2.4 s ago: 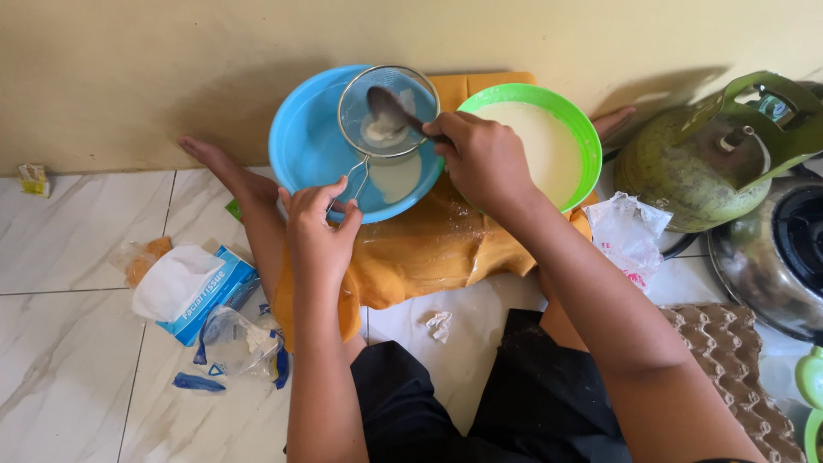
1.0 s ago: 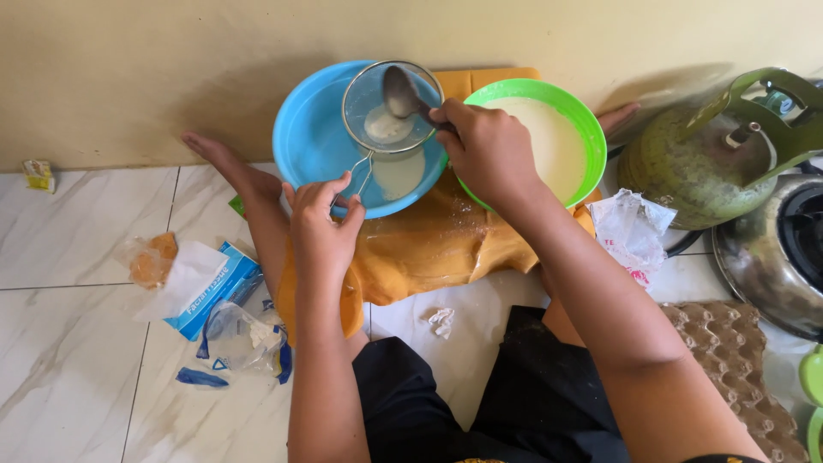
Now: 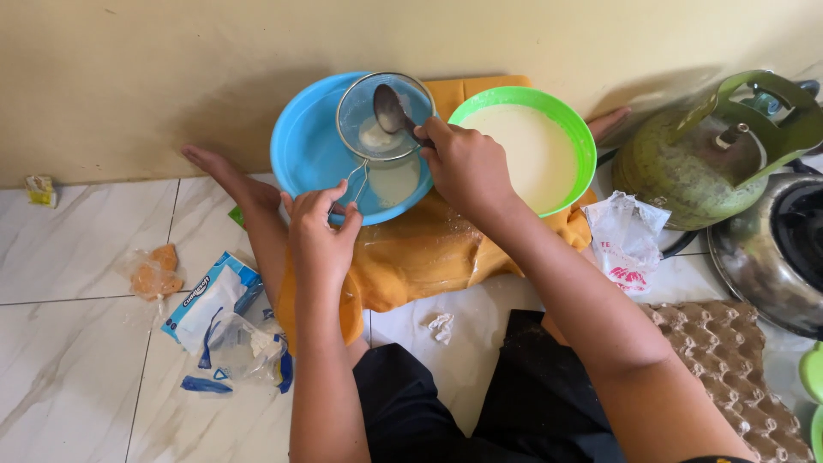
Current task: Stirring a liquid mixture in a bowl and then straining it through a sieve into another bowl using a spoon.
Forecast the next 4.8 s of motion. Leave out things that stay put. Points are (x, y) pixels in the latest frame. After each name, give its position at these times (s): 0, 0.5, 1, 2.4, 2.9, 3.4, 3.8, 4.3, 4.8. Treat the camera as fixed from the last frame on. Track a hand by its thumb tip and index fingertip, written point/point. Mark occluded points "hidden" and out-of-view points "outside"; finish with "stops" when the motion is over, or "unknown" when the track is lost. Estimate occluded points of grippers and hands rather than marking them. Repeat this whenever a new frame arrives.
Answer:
dark brown ladle spoon: (403, 121) (406, 128) (417, 114) (551, 165) (556, 169) (558, 175) (538, 184) (540, 182) (527, 151)
right hand: (428, 153)/(427, 143) (439, 159)/(439, 148) (451, 149)/(451, 131) (570, 172)/(570, 167) (575, 167)/(577, 167) (576, 175)/(580, 175) (553, 192)/(554, 186) (567, 195)/(561, 179) (583, 178)/(581, 159)

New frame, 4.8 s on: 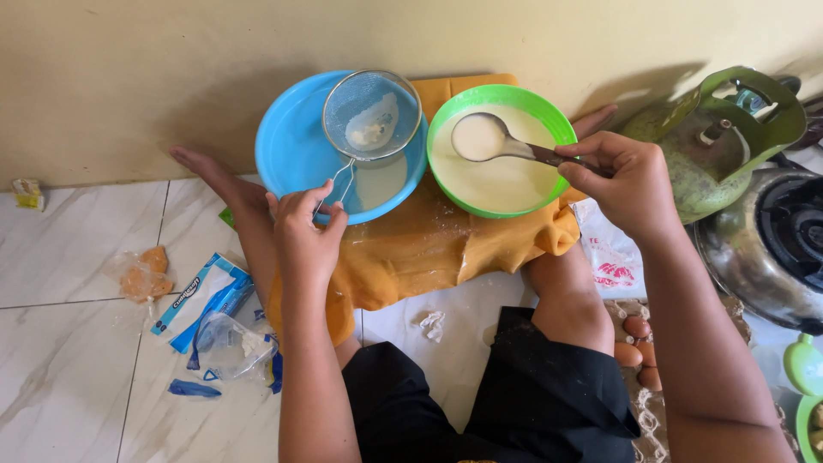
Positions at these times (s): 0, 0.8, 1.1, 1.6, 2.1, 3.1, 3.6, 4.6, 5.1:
dark brown ladle spoon: (513, 147) (498, 137) (494, 136) (499, 131) (480, 119) (395, 97) (399, 119) (391, 125) (395, 116)
right hand: (569, 172)/(566, 153) (552, 161)/(548, 146) (548, 159)/(545, 145) (553, 155)/(550, 140) (531, 144)/(532, 124) (434, 130)/(430, 118) (432, 143)/(429, 128) (427, 156)/(429, 144) (428, 151)/(425, 139)

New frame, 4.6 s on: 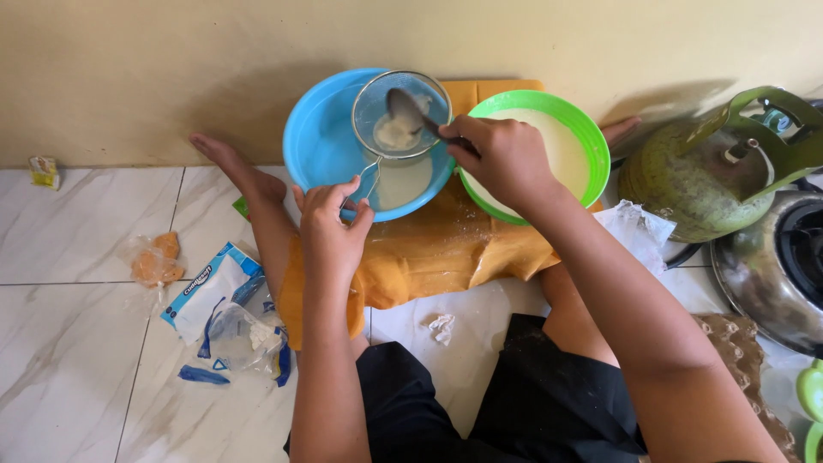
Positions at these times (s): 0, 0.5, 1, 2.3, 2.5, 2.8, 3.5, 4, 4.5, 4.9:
dark brown ladle spoon: (422, 120) (427, 111) (422, 114) (420, 126) (426, 112) (427, 106) (433, 101) (427, 112) (405, 124) (409, 124)
right hand: (455, 153)/(458, 141) (457, 149)/(455, 136) (450, 140)/(448, 125) (452, 148)/(452, 135) (453, 137)/(454, 124) (459, 137)/(460, 129) (463, 137)/(465, 120) (457, 143)/(464, 133) (442, 150)/(446, 141) (445, 151)/(447, 143)

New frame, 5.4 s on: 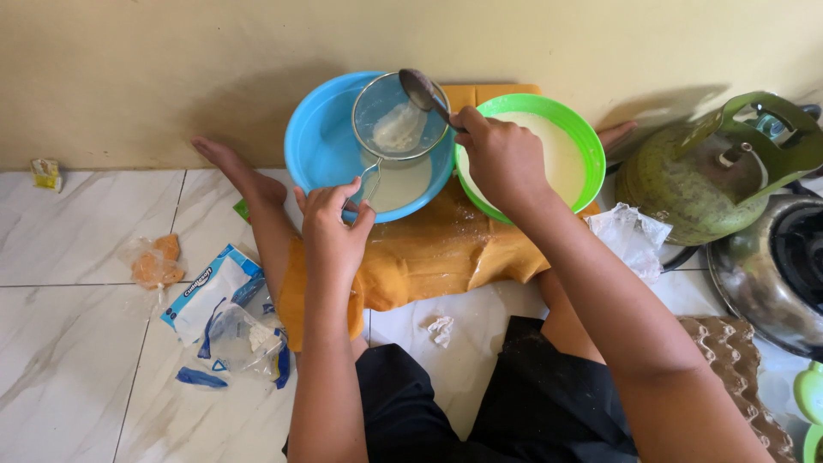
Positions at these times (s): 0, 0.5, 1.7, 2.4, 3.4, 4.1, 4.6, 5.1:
dark brown ladle spoon: (433, 103) (425, 113) (413, 138) (536, 151) (540, 192) (561, 173) (566, 177) (555, 195)
right hand: (461, 140)/(464, 131) (454, 142)/(457, 136) (453, 163)/(454, 155) (571, 185)/(571, 172) (558, 194)/(561, 194) (579, 176)/(581, 176) (586, 181)/(588, 182) (579, 199)/(578, 191)

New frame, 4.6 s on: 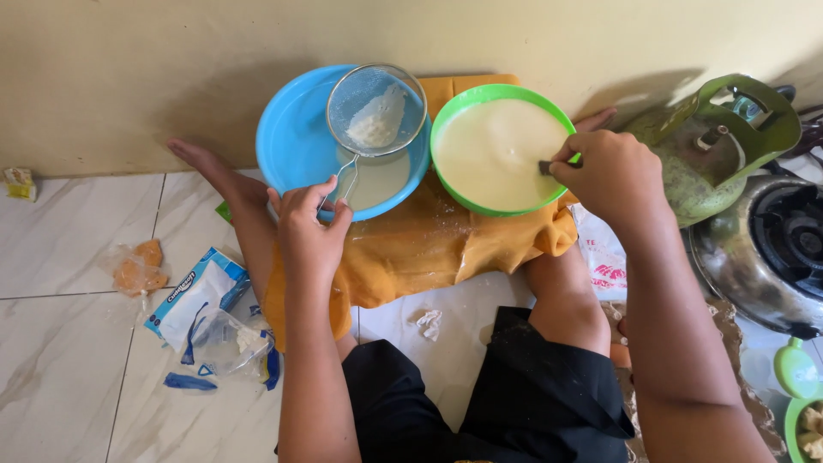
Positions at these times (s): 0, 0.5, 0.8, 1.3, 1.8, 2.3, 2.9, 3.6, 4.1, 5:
dark brown ladle spoon: (544, 167) (533, 186) (517, 175) (521, 144) (517, 138) (509, 130) (467, 120) (422, 73) (391, 126) (392, 115)
right hand: (564, 171)/(566, 171) (557, 189)/(556, 181) (573, 179)/(567, 175) (584, 155)/(578, 154) (580, 147)/(576, 148) (571, 141)/(568, 137) (521, 131)/(521, 127) (462, 100)/(457, 85) (427, 144)/(427, 130) (422, 142)/(430, 130)

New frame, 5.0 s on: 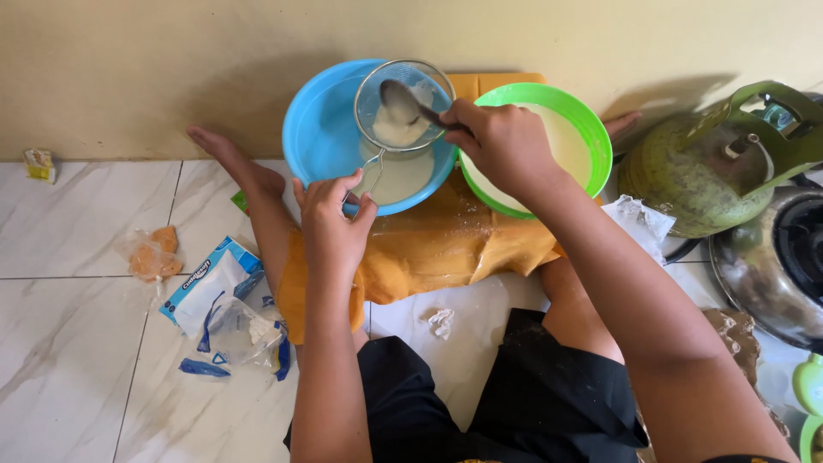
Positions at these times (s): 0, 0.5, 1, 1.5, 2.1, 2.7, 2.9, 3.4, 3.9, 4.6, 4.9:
dark brown ladle spoon: (420, 111) (409, 119) (424, 120) (425, 123) (419, 117) (432, 98) (416, 120) (411, 120) (411, 123) (431, 104) (426, 114)
right hand: (448, 139)/(458, 128) (447, 148)/(451, 133) (459, 149)/(465, 139) (468, 151)/(469, 140) (458, 153)/(459, 141) (461, 138)/(463, 123) (450, 151)/(451, 137) (445, 152)/(446, 139) (448, 152)/(449, 140) (462, 140)/(464, 125) (463, 141)/(463, 130)

